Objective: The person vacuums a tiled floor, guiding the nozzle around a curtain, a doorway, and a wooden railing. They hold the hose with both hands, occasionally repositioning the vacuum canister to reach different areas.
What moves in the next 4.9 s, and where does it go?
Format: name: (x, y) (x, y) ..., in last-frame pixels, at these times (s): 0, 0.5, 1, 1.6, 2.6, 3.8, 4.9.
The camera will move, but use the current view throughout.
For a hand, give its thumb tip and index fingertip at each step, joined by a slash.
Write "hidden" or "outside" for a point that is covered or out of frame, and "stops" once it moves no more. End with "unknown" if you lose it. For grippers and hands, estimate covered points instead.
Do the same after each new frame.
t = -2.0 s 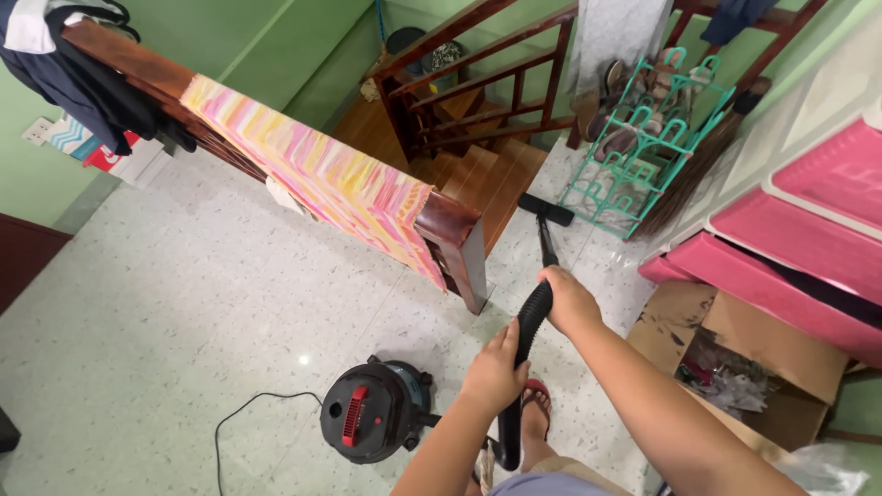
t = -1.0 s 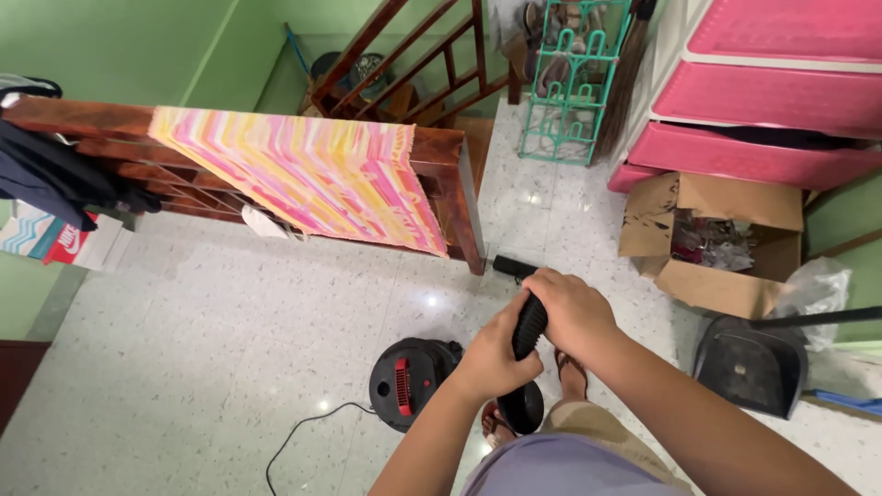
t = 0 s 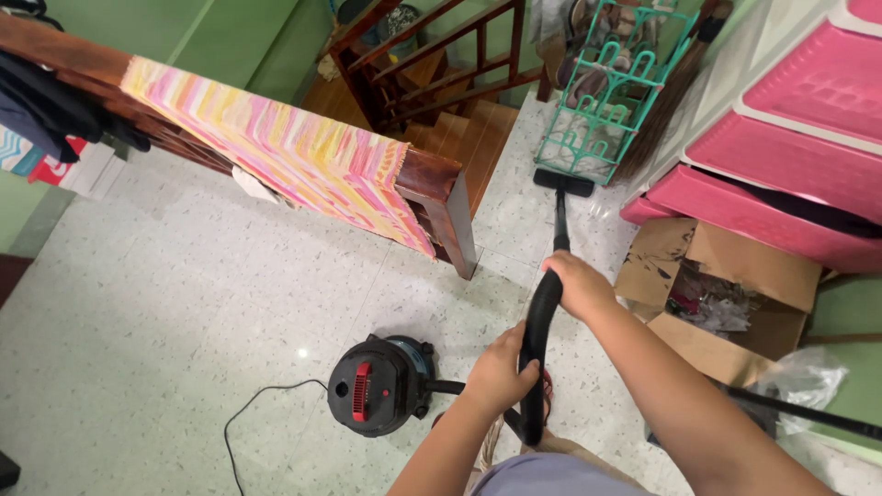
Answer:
black vacuum hose with wand and floor nozzle: (549, 289) (476, 394) (492, 393) (580, 312) (470, 452) (547, 434) (573, 397)
left hand: (536, 365)/(521, 319) (471, 453)/(465, 376) (476, 446)/(483, 372) (572, 383)/(551, 330) outside/(458, 443) (551, 481)/(533, 415) (553, 483)/(540, 417)
right hand: (554, 280)/(545, 271) (482, 382)/(480, 364) (508, 396)/(497, 364) (584, 303)/(575, 293) (497, 448)/(485, 412) (552, 427)/(546, 413) (575, 391)/(568, 375)

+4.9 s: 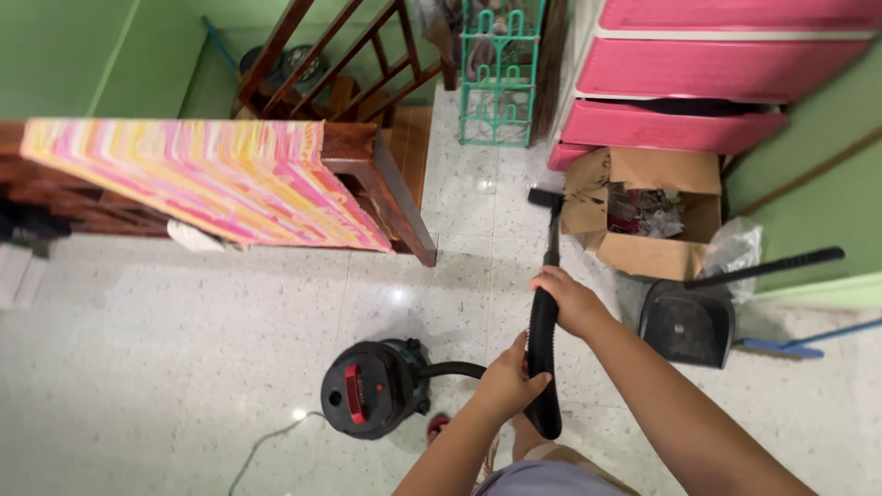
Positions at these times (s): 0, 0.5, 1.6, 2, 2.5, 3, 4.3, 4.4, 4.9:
black vacuum hose with wand and floor nozzle: (544, 306) (477, 364) (432, 383) (431, 359) (400, 367) (316, 439) (376, 494) (410, 478) (388, 467)
black vacuum canister with red handle: (371, 389) (371, 389) (371, 389) (371, 389) (206, 421) (280, 352) stops
left hand: (545, 383)/(520, 334) (492, 425)/(464, 391) (431, 452)/(417, 408) (434, 419)/(418, 386) (385, 434)/(378, 379) outside/(290, 439) outside/(344, 489) outside/(366, 482) outside/(313, 483)
right hand: (546, 304)/(535, 290) (492, 357)/(469, 338) (451, 376)/(428, 357) (453, 356)/(428, 333) (421, 367)/(403, 342) (352, 444)/(341, 404) (402, 485)/(391, 462) (437, 468)/(428, 445) (402, 470)/(398, 446)

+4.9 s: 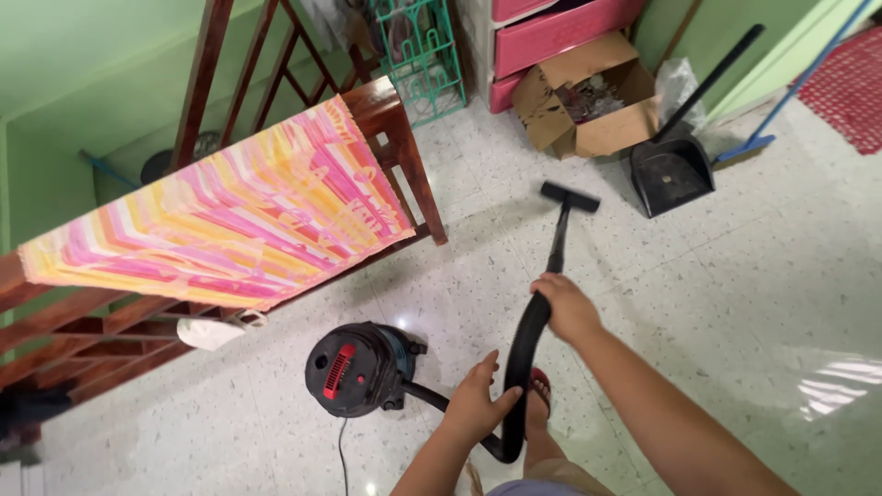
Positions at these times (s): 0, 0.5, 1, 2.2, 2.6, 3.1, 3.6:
black vacuum hose with wand and floor nozzle: (536, 311) outside outside outside (399, 484) (460, 378) outside
left hand: (518, 393)/(492, 350) outside/(353, 495) outside outside outside (439, 443)/(431, 389) outside
right hand: (549, 306)/(534, 290) (406, 492)/(389, 467) outside/(393, 490) outside (420, 476)/(401, 449) (476, 382)/(461, 361) outside/(412, 479)

